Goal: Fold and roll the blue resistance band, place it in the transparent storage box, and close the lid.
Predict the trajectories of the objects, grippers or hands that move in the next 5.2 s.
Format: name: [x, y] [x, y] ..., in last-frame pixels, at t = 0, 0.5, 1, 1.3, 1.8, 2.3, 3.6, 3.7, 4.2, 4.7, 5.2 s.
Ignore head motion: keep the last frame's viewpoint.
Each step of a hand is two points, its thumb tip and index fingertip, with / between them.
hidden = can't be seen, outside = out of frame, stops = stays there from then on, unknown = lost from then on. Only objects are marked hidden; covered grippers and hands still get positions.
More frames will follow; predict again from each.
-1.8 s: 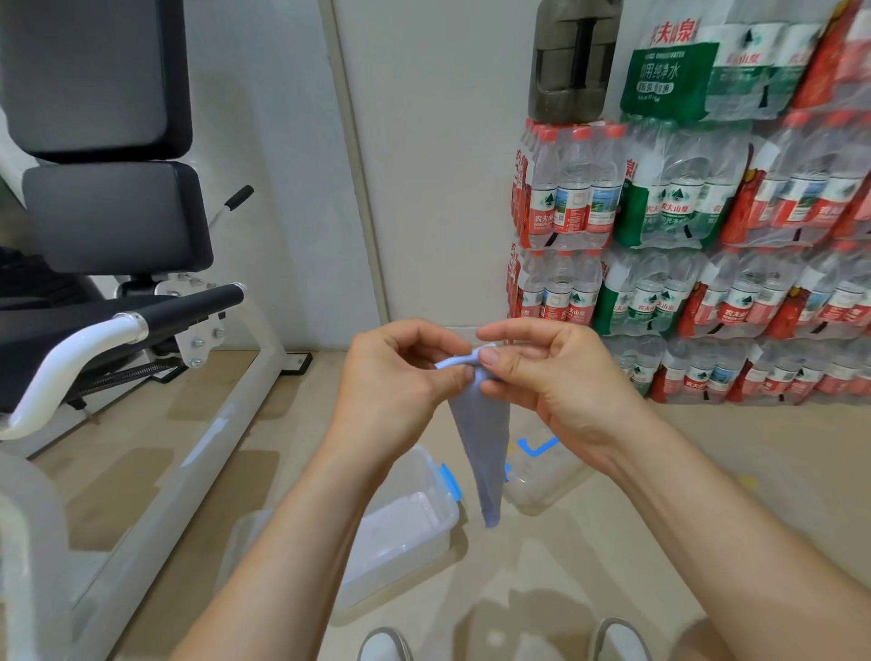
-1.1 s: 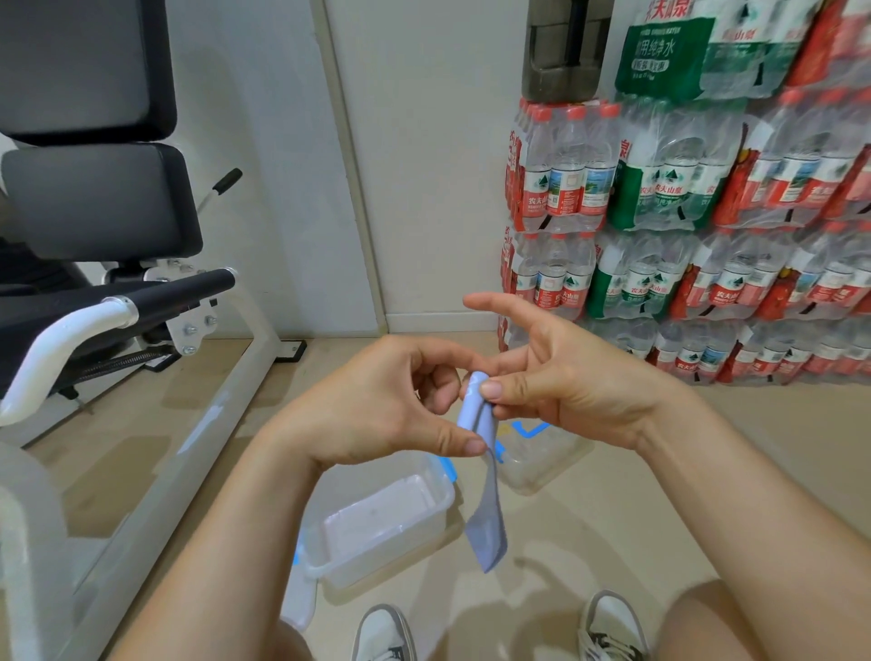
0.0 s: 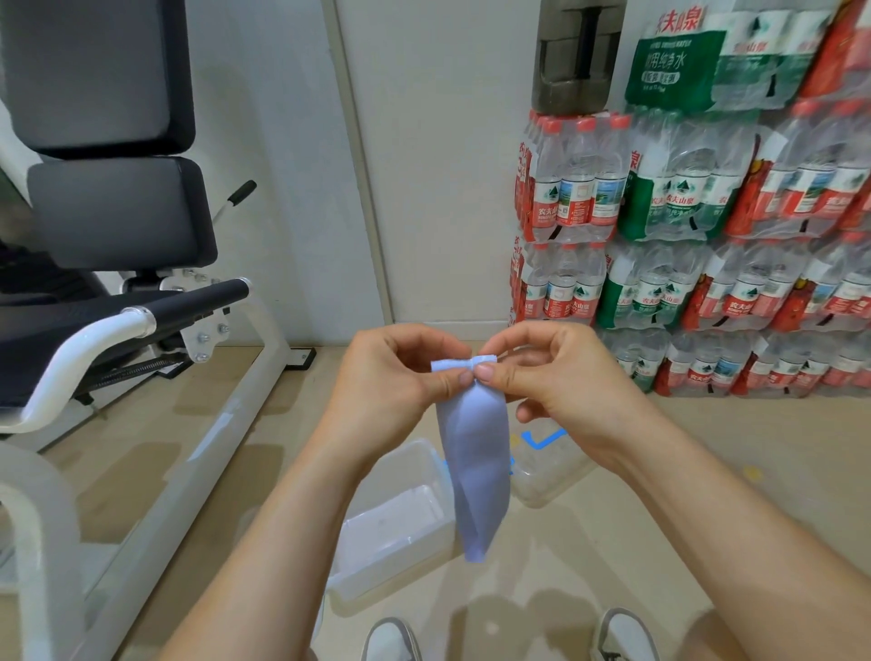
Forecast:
blue resistance band: [474, 443] [461, 413] [465, 440] [474, 409] [495, 417] [485, 435] [484, 437] [488, 437] [485, 417] [499, 442] [501, 426]
left hand: [472, 377]/[466, 360] [461, 371]/[457, 346] [459, 360]/[458, 346] [465, 366]/[464, 345] [492, 405]/[487, 355] [474, 448]/[476, 376] [460, 451]/[507, 363] [464, 451]/[508, 355] [472, 429]/[484, 358] [460, 436]/[493, 373] [483, 431]/[491, 324]
right hand: [473, 368]/[482, 361] [482, 359]/[487, 350] [477, 362]/[483, 353] [481, 360]/[485, 335] [488, 356]/[459, 340] [469, 372]/[450, 371] [463, 398]/[452, 375] [466, 397]/[459, 361] [471, 398]/[470, 349] [468, 389]/[466, 410] [484, 367]/[462, 390]

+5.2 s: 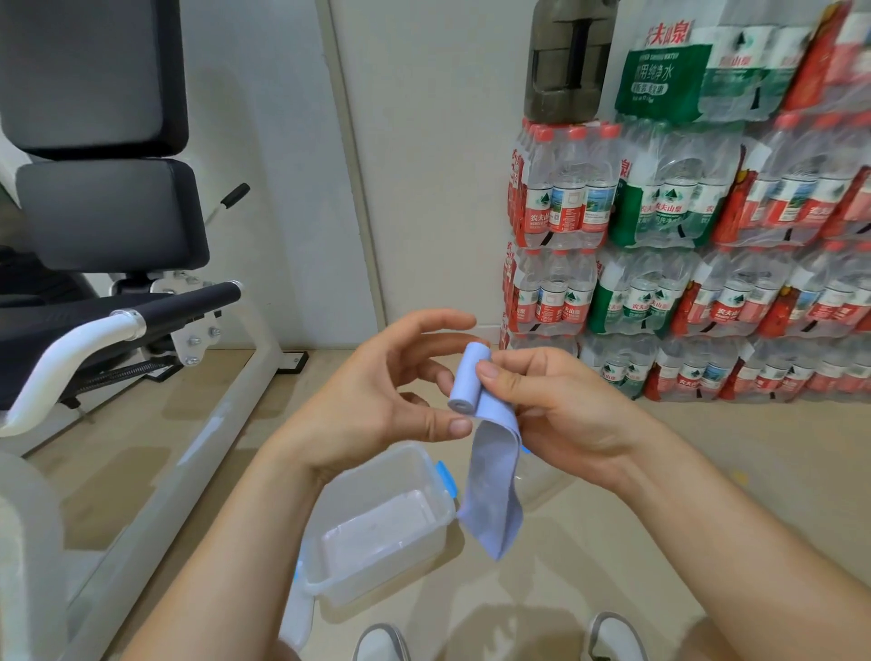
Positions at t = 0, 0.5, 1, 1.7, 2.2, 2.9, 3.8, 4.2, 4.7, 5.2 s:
blue resistance band: [490, 429] [494, 435] [499, 425] [493, 429] [491, 427] [518, 408] [505, 417] [498, 406] [494, 419] [512, 384]
left hand: [472, 434]/[480, 329] [463, 447]/[476, 369] [488, 433]/[487, 358] [498, 443]/[500, 358] [455, 447]/[468, 366] [512, 413]/[497, 317] [496, 434]/[514, 356] [495, 438]/[497, 346] [478, 438]/[507, 365] [509, 388]/[505, 320]
right hand: [474, 371]/[452, 394] [460, 383]/[462, 371] [483, 374]/[476, 350] [484, 375]/[476, 348] [470, 385]/[476, 421] [492, 357]/[482, 386] [484, 377]/[507, 356] [495, 363]/[490, 352] [468, 386]/[491, 365] [508, 348]/[504, 343]

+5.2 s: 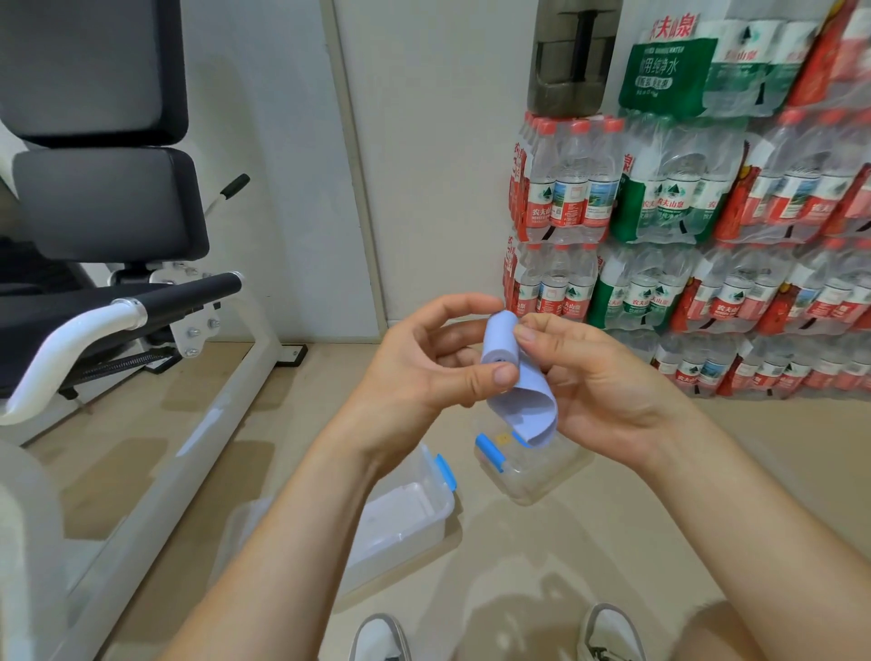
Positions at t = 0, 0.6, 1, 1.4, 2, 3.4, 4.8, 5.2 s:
blue resistance band: [517, 375] [500, 406] [509, 368] [484, 370] [485, 356] [473, 363] [484, 352] [472, 351]
left hand: [515, 379]/[511, 311] [486, 434]/[511, 356] [520, 397]/[501, 324] [502, 406]/[502, 335] [497, 368]/[468, 332] [485, 376]/[477, 370] [493, 364]/[467, 357] [480, 369]/[450, 353]
right hand: [514, 339]/[509, 335] [487, 372]/[495, 356] [501, 351]/[522, 343] [485, 358]/[498, 360] [499, 360]/[510, 338] [487, 371]/[480, 348] [495, 352]/[498, 319] [487, 350]/[486, 330]

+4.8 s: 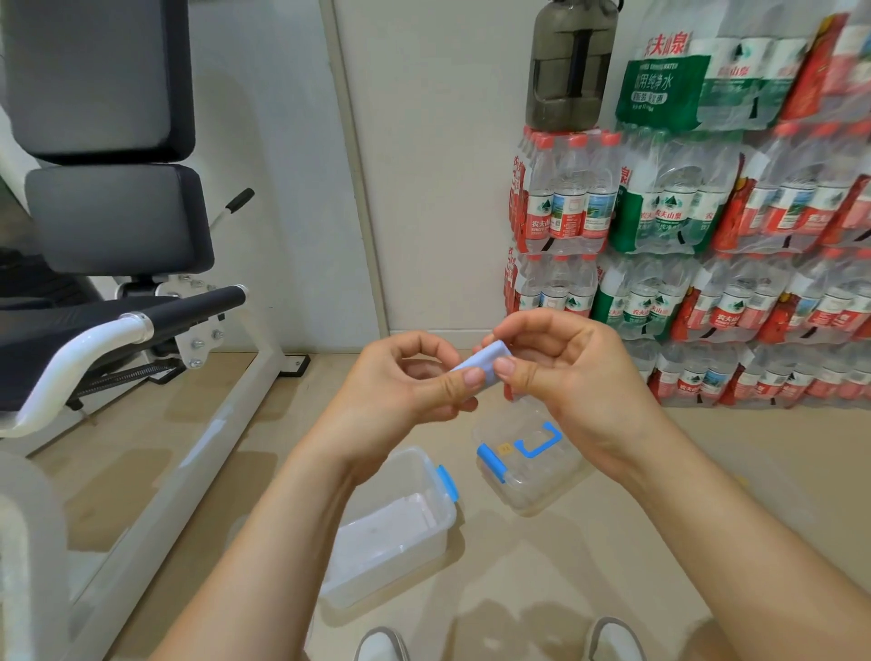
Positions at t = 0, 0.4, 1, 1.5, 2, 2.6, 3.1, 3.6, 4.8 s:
blue resistance band: [482, 365] [470, 364] [456, 372] [285, 399] [325, 493] [375, 508] [362, 527] [359, 531] [358, 536]
left hand: [490, 378]/[465, 370] [478, 382]/[449, 367] [458, 386]/[455, 372] [296, 411]/[296, 400] [309, 504]/[310, 496] [337, 559]/[334, 536] [346, 558]/[344, 532] [347, 557]/[345, 526] [318, 536]/[322, 524]
right hand: [493, 365]/[495, 333] [485, 364]/[483, 344] [479, 385]/[478, 368] [298, 409]/[299, 383] [337, 490]/[336, 482] [388, 513]/[374, 505] [377, 536]/[373, 526] [362, 534]/[364, 530] [367, 526]/[377, 528]

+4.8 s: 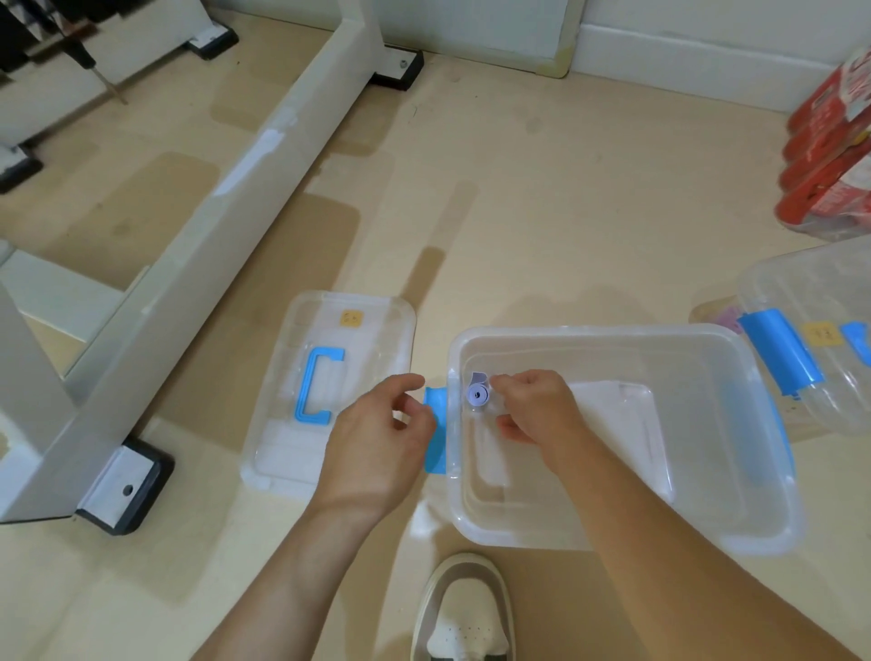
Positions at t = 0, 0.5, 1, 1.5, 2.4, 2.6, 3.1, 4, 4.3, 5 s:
translucent box lid with blue handle: [328, 390] [332, 391] [297, 400] [405, 332] [676, 423] [666, 420] [640, 426] [599, 429] stops
left hand: [419, 399]/[427, 374] [303, 464]/[276, 428] [209, 463]/[218, 474] [234, 323]/[213, 304] [506, 440]/[517, 437] [509, 454]/[529, 421] [498, 455]/[473, 417] [466, 449]/[452, 425] [467, 449]/[404, 419] [461, 444]/[456, 458]
right hand: [495, 384]/[515, 397] [295, 515]/[322, 460] [316, 476]/[325, 430] [562, 268]/[543, 214] [857, 385]/[829, 326] [846, 401]/[818, 338] [804, 392]/[803, 367] [749, 422]/[753, 382] [752, 415]/[781, 397] [754, 413]/[767, 445]

